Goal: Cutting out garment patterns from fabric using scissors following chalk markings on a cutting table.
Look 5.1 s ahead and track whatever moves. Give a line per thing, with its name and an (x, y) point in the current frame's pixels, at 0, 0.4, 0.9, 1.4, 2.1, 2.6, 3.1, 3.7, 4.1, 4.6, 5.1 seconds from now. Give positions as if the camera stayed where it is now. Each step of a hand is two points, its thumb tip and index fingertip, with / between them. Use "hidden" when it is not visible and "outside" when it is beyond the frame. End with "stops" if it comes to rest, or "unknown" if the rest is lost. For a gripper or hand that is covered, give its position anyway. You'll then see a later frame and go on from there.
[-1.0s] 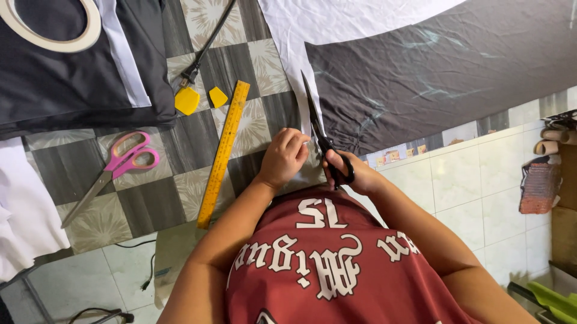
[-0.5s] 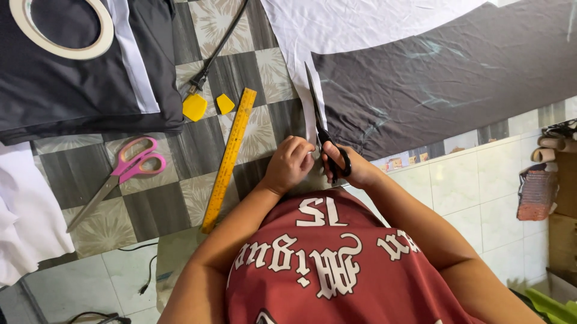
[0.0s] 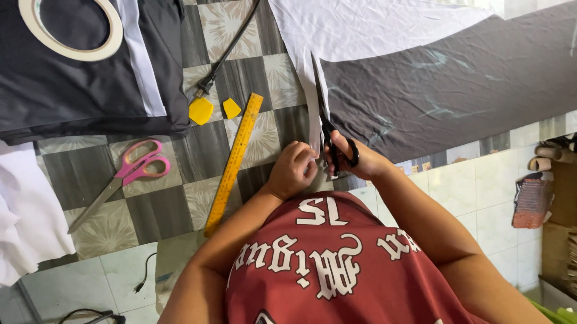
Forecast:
black tailor's scissors: (327, 124) (324, 119) (321, 95) (318, 81) (311, 56) (311, 50) (307, 34) (300, 12) (307, 19) (443, 123) (560, 181)
white fabric strip: (309, 95) (307, 93) (308, 87) (304, 84) (302, 75) (299, 72) (299, 71) (297, 68) (290, 96) (297, 88) (336, 109)
left hand: (310, 158)/(315, 158) (311, 158)/(316, 157) (309, 157)/(313, 159) (309, 158)/(312, 159) (306, 160)/(306, 163) (306, 160)/(304, 163) (307, 160)/(303, 165) (304, 156)/(303, 163) (302, 160)/(304, 161) (308, 140)/(316, 117) (326, 120)/(339, 107)
right hand: (332, 127)/(327, 154) (325, 126)/(325, 148) (327, 97)/(321, 127) (323, 81)/(319, 115) (319, 52)/(314, 91) (317, 51)/(315, 83) (316, 31)/(312, 68) (305, 8)/(307, 48) (304, 28)/(312, 55) (439, 134)/(426, 150) (553, 189)/(533, 198)

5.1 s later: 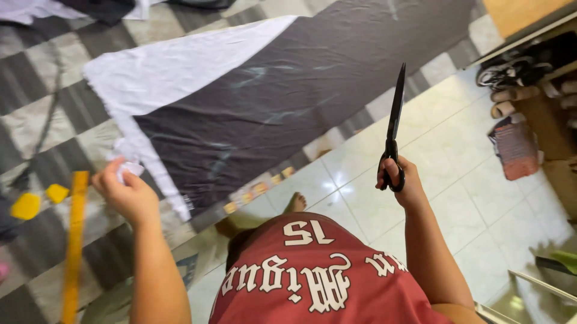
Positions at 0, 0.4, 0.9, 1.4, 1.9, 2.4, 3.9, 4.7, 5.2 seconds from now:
black tailor's scissors: (391, 144) (406, 107) (429, 53) (424, 26) (420, 2) (405, 20) (349, 49) outside outside
white fabric strip: (126, 162) (362, 113) (398, 84) hidden hidden hidden hidden hidden hidden
left hand: (126, 174)/(120, 161) (355, 129)/(365, 107) (434, 79)/(442, 53) outside (262, 91)/(234, 93) (255, 102)/(225, 110) (154, 91)/(127, 82) (118, 86)/(87, 71) (115, 82)/(85, 67)
right hand: (385, 155)/(382, 169) (381, 135)/(385, 129) (409, 82)/(420, 78) unknown

